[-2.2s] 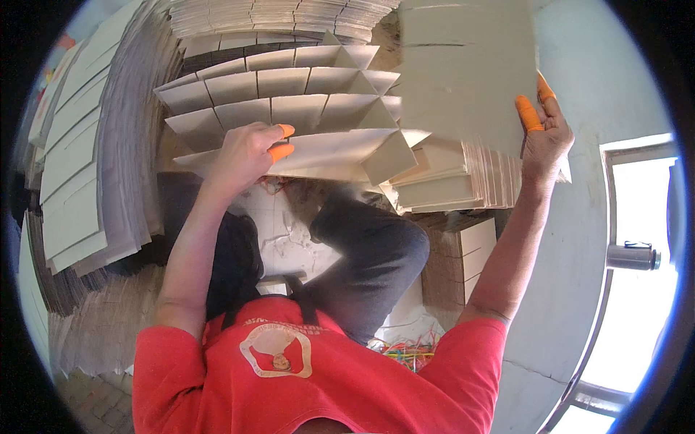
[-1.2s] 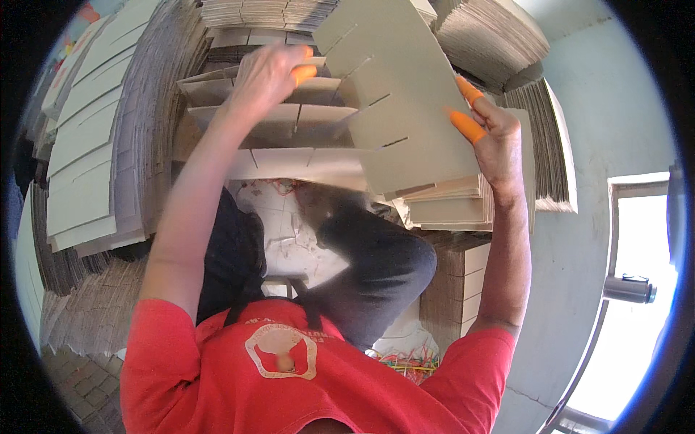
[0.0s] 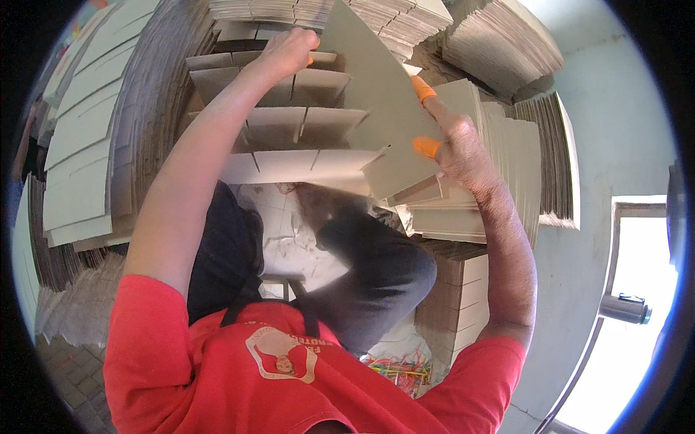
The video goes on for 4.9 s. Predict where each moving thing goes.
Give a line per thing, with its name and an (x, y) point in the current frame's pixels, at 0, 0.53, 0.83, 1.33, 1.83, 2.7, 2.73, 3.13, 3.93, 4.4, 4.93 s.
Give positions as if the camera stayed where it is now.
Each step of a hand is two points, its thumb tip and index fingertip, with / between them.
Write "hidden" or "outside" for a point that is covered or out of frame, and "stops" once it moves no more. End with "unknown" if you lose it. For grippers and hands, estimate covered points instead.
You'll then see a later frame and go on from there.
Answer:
cardboard partition grid: (295, 122) (295, 103) (294, 105) (306, 104) (322, 121) (307, 122) (302, 121) (261, 113) (271, 114) (306, 108) (331, 116)
short slotted cardboard sheet: (382, 109) (379, 101) (376, 103) (371, 105) (360, 127) stops
short slotted cardboard sheet: (458, 109) (458, 109) (458, 109) (458, 109) (458, 109) (538, 105) (515, 99) (361, 103) (318, 106) (297, 98) (307, 125)
left hand: (306, 50)/(308, 48) (328, 166)/(332, 164) (322, 155)/(326, 155) (324, 157)/(327, 153) (310, 89)/(311, 66) (274, 163)/(274, 139) (276, 165)/(276, 142) (281, 162)/(281, 155) (282, 154)/(284, 151) (281, 148)/(286, 143) (305, 171)/(329, 132)
right hand: (425, 144)/(416, 84) (408, 148)/(407, 86) (412, 154)/(412, 98) (398, 172)/(385, 111) (393, 167)/(398, 131) (540, 157)/(569, 144) (537, 148)/(570, 129) (429, 135)/(449, 78) (360, 126)/(355, 73) (332, 163)/(323, 120) (477, 164)/(495, 150)

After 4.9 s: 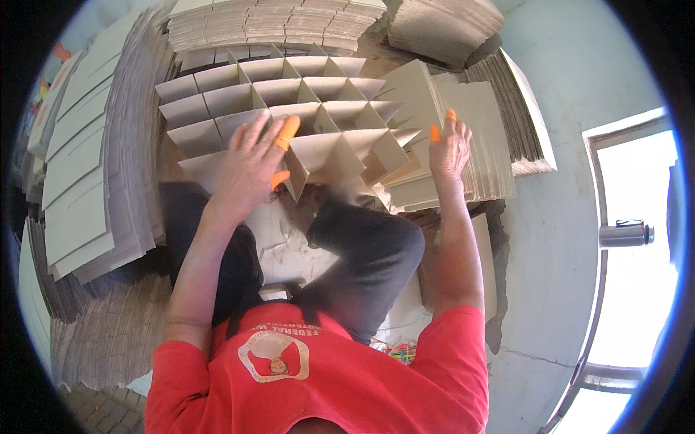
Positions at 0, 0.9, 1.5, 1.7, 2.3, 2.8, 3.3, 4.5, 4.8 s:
cardboard partition grid: (288, 114) (268, 123) (198, 131) (195, 132) stops
short slotted cardboard sheet: (415, 114) (460, 47) (209, 95) (207, 97) (204, 110) (193, 112) (190, 113) (203, 117) (192, 121)
left hand: (276, 169)/(288, 127) (212, 163)/(209, 145) (214, 160)/(214, 153) (213, 160)/(213, 153) (215, 159)/(214, 152) (215, 158)/(215, 151) (216, 158)/(216, 150) (219, 162)/(219, 153) (218, 156)/(217, 147)
right hand: (435, 128)/(449, 111) (480, 96)/(496, 92) (283, 98)/(287, 42) (282, 100)/(285, 44) (275, 110)/(276, 55) (266, 124)/(265, 77) (264, 130)/(262, 78) (262, 135)/(254, 106) (250, 144)/(227, 101)

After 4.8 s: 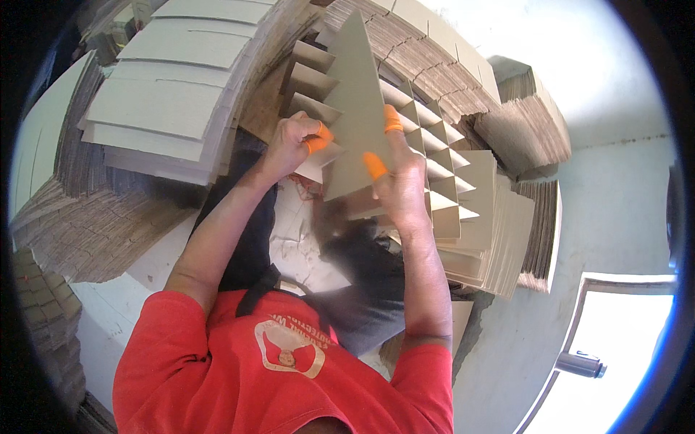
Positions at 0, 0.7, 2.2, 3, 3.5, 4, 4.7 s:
cardboard partition grid: (324, 109) (382, 138) (539, 158) (189, 10) outside stops
short slotted cardboard sheet: (356, 109) (337, 119) hidden hidden hidden hidden hidden
short slotted cardboard sheet: (478, 201) (478, 201) (478, 201) (472, 221) (554, 203) (532, 176) (521, 167)
long slotted cardboard strip: hidden (433, 35) (433, 35) (433, 35) (433, 35) (422, 25) (447, 46)
left hand: (323, 142)/(328, 135) (322, 145)/(333, 129) (429, 71)/(424, 59) outside (396, 7)/outside (453, 65)/(462, 52) (467, 54)/(468, 49)
right hand: (373, 157)/(382, 112) (334, 181)/(350, 147) (499, 247)/(515, 248) (475, 246)/(483, 250) (505, 233)/(509, 230) (496, 195)/(499, 191) (492, 189)/(490, 185)

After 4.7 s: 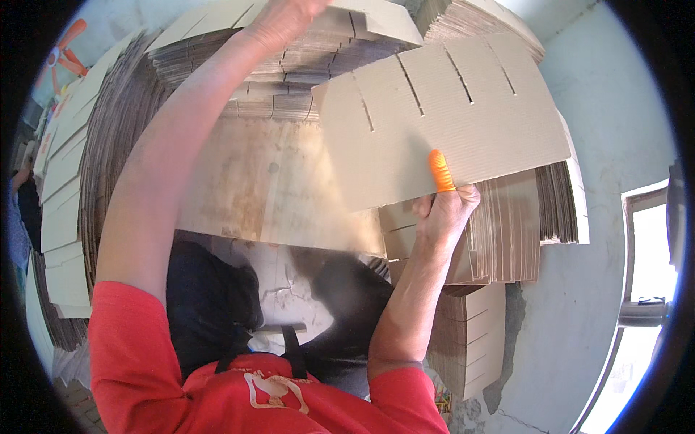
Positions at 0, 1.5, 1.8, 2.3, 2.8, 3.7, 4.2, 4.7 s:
short slotted cardboard sheet: (443, 119) (458, 100) (453, 97) (448, 97) (462, 106) (426, 105) (412, 106) (415, 105)
long slotted cardboard strip: (299, 16) (299, 182) (294, 176) (286, 180) (290, 187) (287, 160) (277, 165) (279, 160)
long slotted cardboard strip: hidden (260, 20) (267, 21) (257, 19) (266, 67) (284, 119) hidden hidden
long slotted cardboard strip: hidden hidden hidden hidden hidden (257, 25) (228, 27) (233, 40)
left hand: (316, 9)/(315, 2) (347, 63)/(344, 19) (315, 28)/(315, 22) (323, 14)/(332, 2) (319, 91)/(331, 76) (312, 33)/(319, 16) (304, 8)/(308, 0) (310, 37)/(325, 17)
right hand: (441, 161)/(434, 157) (397, 159)/(401, 152) (394, 162)/(397, 148) (394, 164)/(395, 149) (396, 163)/(398, 149) (390, 184)/(391, 155) (385, 182)/(380, 157) (394, 176)/(383, 154)

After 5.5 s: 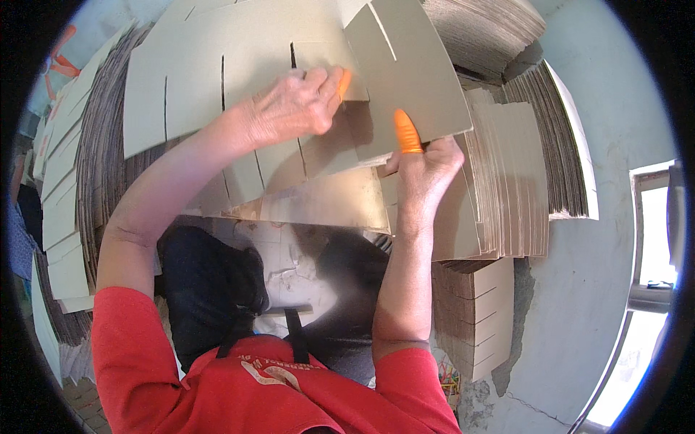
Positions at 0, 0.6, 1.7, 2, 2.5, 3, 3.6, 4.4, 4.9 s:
short slotted cardboard sheet: (407, 74) (388, 76) (391, 70) (387, 61) (390, 61) (412, 63) (318, 234) (293, 160) (348, 168)
long slotted cardboard strip: (282, 168) (284, 142) (282, 147) (276, 148) (276, 157) (279, 165) (288, 231) (250, 209) (271, 200)
long slotted cardboard strip: hidden hidden hidden hidden hidden hidden (283, 205) (233, 178) (253, 157)
long slotted cardboard strip: (250, 76) (279, 94) hidden hidden hidden hidden (288, 172) (225, 153) (243, 127)
long slotted cardboard strip: hidden (247, 6) (230, 27) (221, 35) (211, 32) (236, 44) (238, 155) (170, 161) (195, 130)
left hand: (312, 103)/(334, 81) (309, 8)/outside (307, 20)/(322, 2) (289, 22)/(304, 5) (281, 15)/(292, 0) (302, 60)/(323, 45) (261, 226)/(255, 146) (176, 226)/(137, 212) (148, 182)/(150, 162)
right hand: (401, 140)/(404, 117) (401, 149)/(391, 122) (391, 147)/(394, 123) (399, 128)/(389, 121) (398, 135)/(392, 125) (396, 135)/(417, 101) (359, 94)/(348, 52) (370, 196)/(371, 162) (411, 190)/(401, 156)

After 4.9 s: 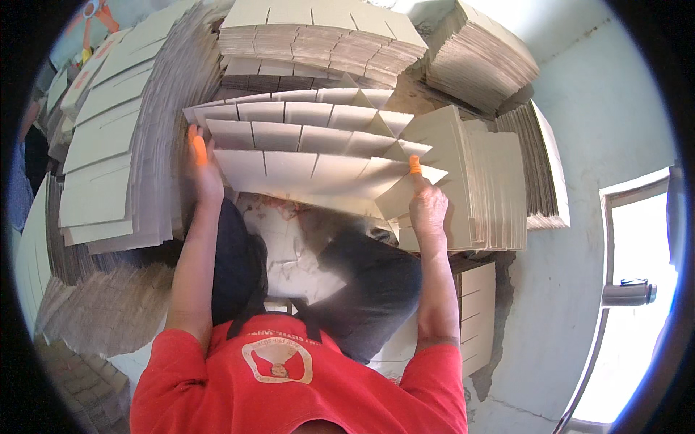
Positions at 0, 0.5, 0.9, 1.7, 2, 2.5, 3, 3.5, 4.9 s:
short slotted cardboard sheet: (393, 152) (397, 207) stops
long slotted cardboard strip: (309, 179) (320, 180) (320, 180) (324, 185) (317, 185) (305, 186) stops
long slotted cardboard strip: (306, 139) (319, 142) (319, 142) (319, 142) (319, 142) (301, 150) stops
long slotted cardboard strip: (295, 97) (280, 96) (280, 96) (280, 96) (280, 96) (280, 96) (255, 91) (260, 88) (310, 97)
short slotted cardboard sheet: (443, 157) (443, 157) (458, 168) (411, 110) (393, 120) (384, 124) (381, 122) (373, 128) (352, 155)
left hand: (197, 140)/(195, 127) (199, 142)/(184, 126) (278, 145)/(277, 120) (320, 171)/(321, 163) (322, 162)/(323, 152) (312, 127)/(306, 124) (299, 88)/(295, 87) (298, 87)/(296, 85) (259, 156)/(260, 138)
right hand: (420, 189)/(417, 160) (458, 206)/(478, 190) (489, 198)/(501, 192) (455, 118)/(464, 81) (438, 124)/(445, 87) (431, 132)/(435, 108) (432, 142)/(439, 103) (405, 128)/(399, 98) (462, 198)/(474, 189)

